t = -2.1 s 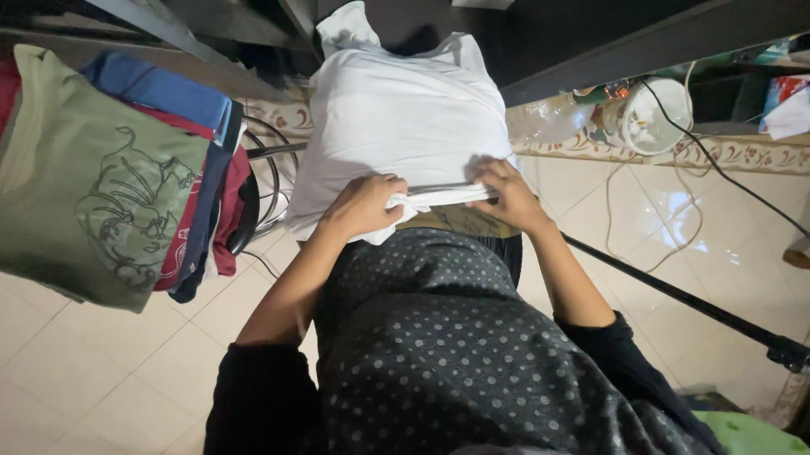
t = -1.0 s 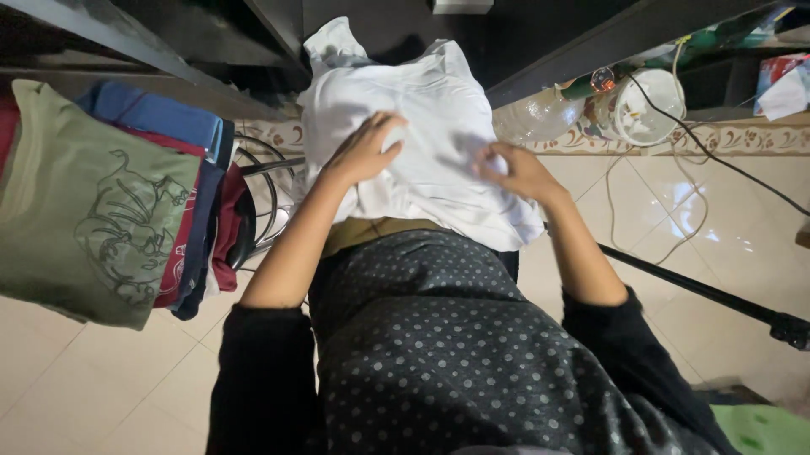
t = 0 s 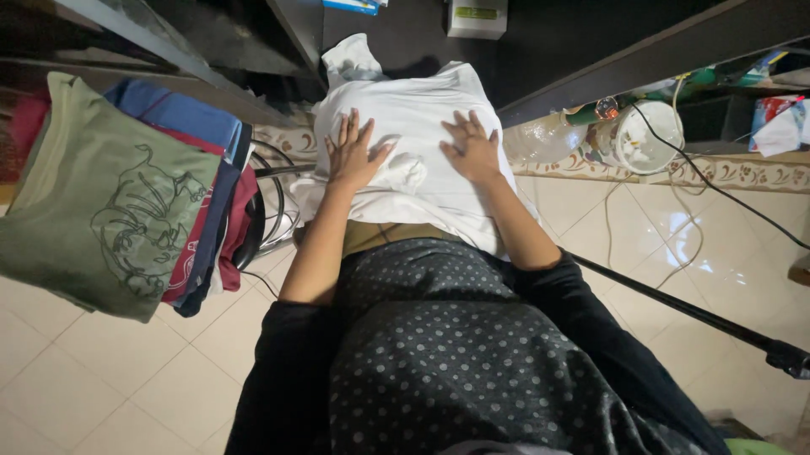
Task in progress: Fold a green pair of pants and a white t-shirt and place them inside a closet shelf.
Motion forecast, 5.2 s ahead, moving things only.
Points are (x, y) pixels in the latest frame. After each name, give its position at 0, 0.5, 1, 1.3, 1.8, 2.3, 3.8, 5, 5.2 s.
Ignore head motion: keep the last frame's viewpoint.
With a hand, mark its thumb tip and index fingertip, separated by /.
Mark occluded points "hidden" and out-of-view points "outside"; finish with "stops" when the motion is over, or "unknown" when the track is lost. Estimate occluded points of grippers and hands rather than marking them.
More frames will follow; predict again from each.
white t-shirt: (411, 154) (408, 154) (396, 163) (397, 164) (408, 164) (413, 150) (396, 136) (409, 165) (414, 161)
left hand: (389, 149)/(370, 119) (355, 174)/(353, 161) (337, 264)/(338, 244) (296, 248)/(301, 219) (307, 262)/(297, 233) (322, 164)/(309, 129) (297, 157)/(293, 160) (325, 179)/(322, 151) (400, 178)/(402, 154)
right hand: (441, 147)/(444, 123) (426, 186)/(426, 158) (414, 258)/(394, 240) (482, 256)/(473, 241) (534, 263)/(529, 246) (541, 175)/(541, 175) (489, 201)/(486, 183) (524, 206)/(523, 190) (510, 197)/(516, 171)

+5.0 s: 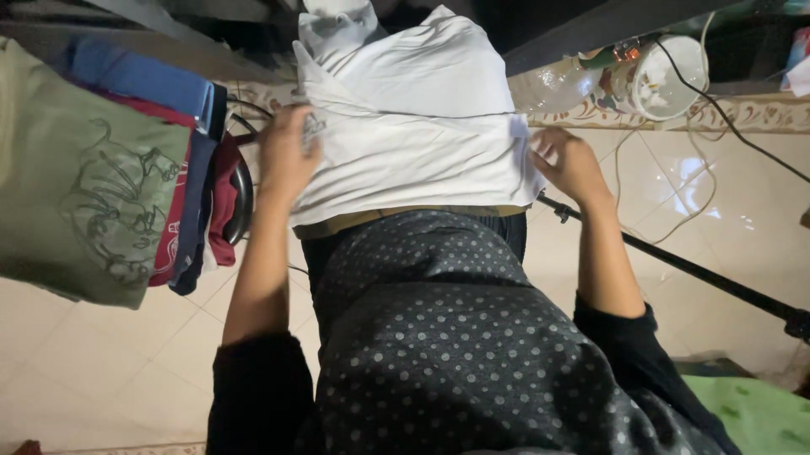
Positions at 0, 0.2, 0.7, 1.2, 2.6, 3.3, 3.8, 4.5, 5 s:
white t-shirt: (408, 120) (413, 116) (427, 119) (421, 124) (423, 129) (416, 111) (385, 107) (375, 117) (388, 111)
left hand: (317, 140)/(310, 109) (398, 136)/(400, 108) (408, 102)/(397, 97) (459, 214)/(472, 171) (418, 154)/(411, 119) (366, 139)/(361, 102) (302, 192)/(290, 191) (277, 192)/(273, 195) (312, 170)/(301, 169)
right hand: (534, 161)/(533, 143) (518, 152)/(525, 122) (556, 103)/(558, 96) (545, 201)/(540, 176) (465, 155)/(466, 126) (379, 167)/(365, 133) (340, 135)/(318, 112) (321, 70)/(306, 61) (350, 112)/(332, 97)

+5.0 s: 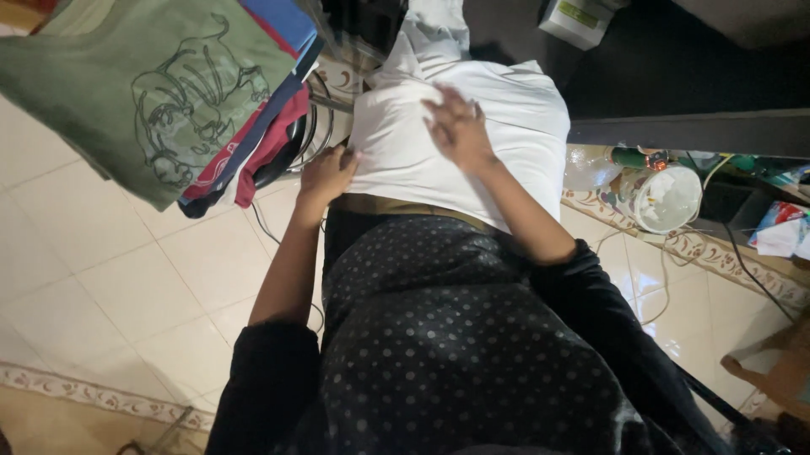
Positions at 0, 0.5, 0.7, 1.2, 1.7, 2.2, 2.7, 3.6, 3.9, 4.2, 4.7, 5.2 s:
white t-shirt: (458, 139) (465, 131) (463, 130) (463, 132) (468, 135) (460, 133) (455, 133) (451, 130) (452, 128) (456, 124) stops
left hand: (362, 155)/(348, 150) (402, 97)/(398, 69) (397, 85)/(389, 68) (395, 78)/(392, 80) (393, 88)/(375, 100) (373, 65)/(370, 66) (387, 73)/(378, 58) (376, 95)/(389, 70) (373, 123)/(366, 109) (340, 136)/(333, 119) (328, 141)/(324, 133) (345, 153)/(351, 142)
right hand: (431, 124)/(422, 103) (435, 112)/(439, 104) (432, 105)/(446, 93) (445, 93)/(453, 87) (434, 89)/(443, 81) (454, 58)/(464, 46) (408, 76)/(388, 25) (452, 86)/(462, 77) (463, 90)/(468, 77) (500, 146)/(496, 132) (501, 185)/(501, 171) (504, 190)/(507, 184)

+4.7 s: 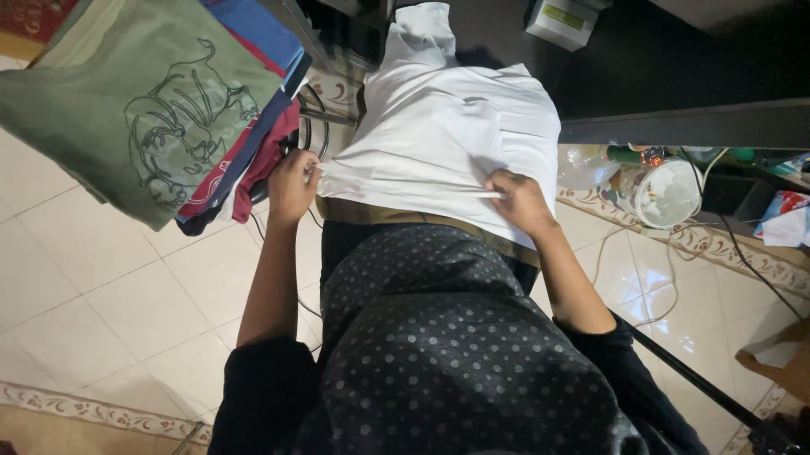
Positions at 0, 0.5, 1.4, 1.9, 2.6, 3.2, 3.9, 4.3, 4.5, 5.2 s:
white t-shirt: (449, 142) (448, 144) (456, 146) (468, 154) (478, 159) (473, 156) (483, 159) (475, 163) (483, 164) (488, 165)
left hand: (319, 166)/(314, 159) (335, 179)/(340, 168) (321, 169)/(333, 157) (439, 163)/(444, 134) (449, 130)/(447, 103) (442, 82)/(434, 70) (445, 62)/(441, 55) (429, 72)/(427, 71) (436, 49)/(436, 47) (467, 72)/(480, 56)
right hand: (491, 200)/(490, 186) (495, 205)/(497, 199) (498, 207)/(497, 196) (485, 170)/(493, 145) (537, 171)/(539, 151) (547, 132)/(557, 128) (565, 140)/(571, 130) (549, 134)/(557, 133) (571, 127)/(577, 133) (570, 125)/(585, 119)

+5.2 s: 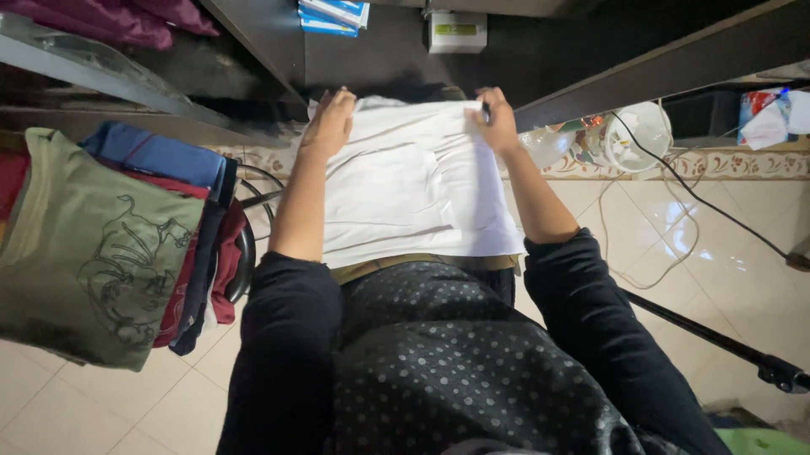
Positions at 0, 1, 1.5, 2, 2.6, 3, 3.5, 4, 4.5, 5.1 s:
white t-shirt: (413, 181) (413, 185) (415, 187) (407, 185) (409, 188) (406, 192) (401, 190) (397, 186) (401, 184) (399, 179)
left hand: (352, 112)/(354, 94) (346, 126)/(342, 96) (320, 143)/(318, 134) (293, 172)/(295, 160) (307, 205)/(310, 185) (319, 226)/(314, 204) (302, 144)/(303, 135) (298, 129)/(291, 126) (318, 129)/(309, 126) (357, 145)/(359, 124)
right hand: (469, 111)/(479, 100) (514, 140)/(517, 136) (521, 151)/(530, 155) (530, 158)/(539, 162) (540, 176)/(535, 161) (550, 189)/(542, 172) (506, 145)/(497, 140) (481, 122)/(483, 127) (475, 125)/(478, 121) (471, 141)/(476, 129)

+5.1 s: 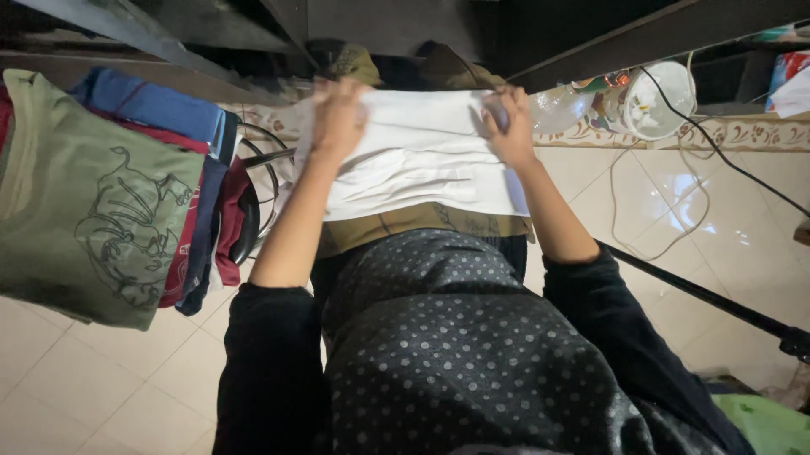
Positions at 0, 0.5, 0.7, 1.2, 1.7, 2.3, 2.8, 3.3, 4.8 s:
white t-shirt: (410, 152) (414, 154) (415, 157) (417, 164) (423, 167) (423, 165) (417, 168) (412, 168) (406, 157)
left hand: (366, 114)/(368, 91) (444, 170)/(443, 164) (444, 162)/(446, 158) (434, 180)/(454, 161) (461, 172)/(463, 169) (454, 194)/(461, 185) (452, 158)/(458, 144) (380, 140)/(366, 111) (336, 211)/(310, 168)
right hand: (488, 112)/(494, 99) (501, 175)/(507, 160) (508, 171)/(508, 166) (522, 185)/(520, 171) (482, 184)/(488, 161) (546, 177)/(558, 171) (520, 151)/(521, 131) (496, 139)/(503, 119) (366, 196)/(355, 161)

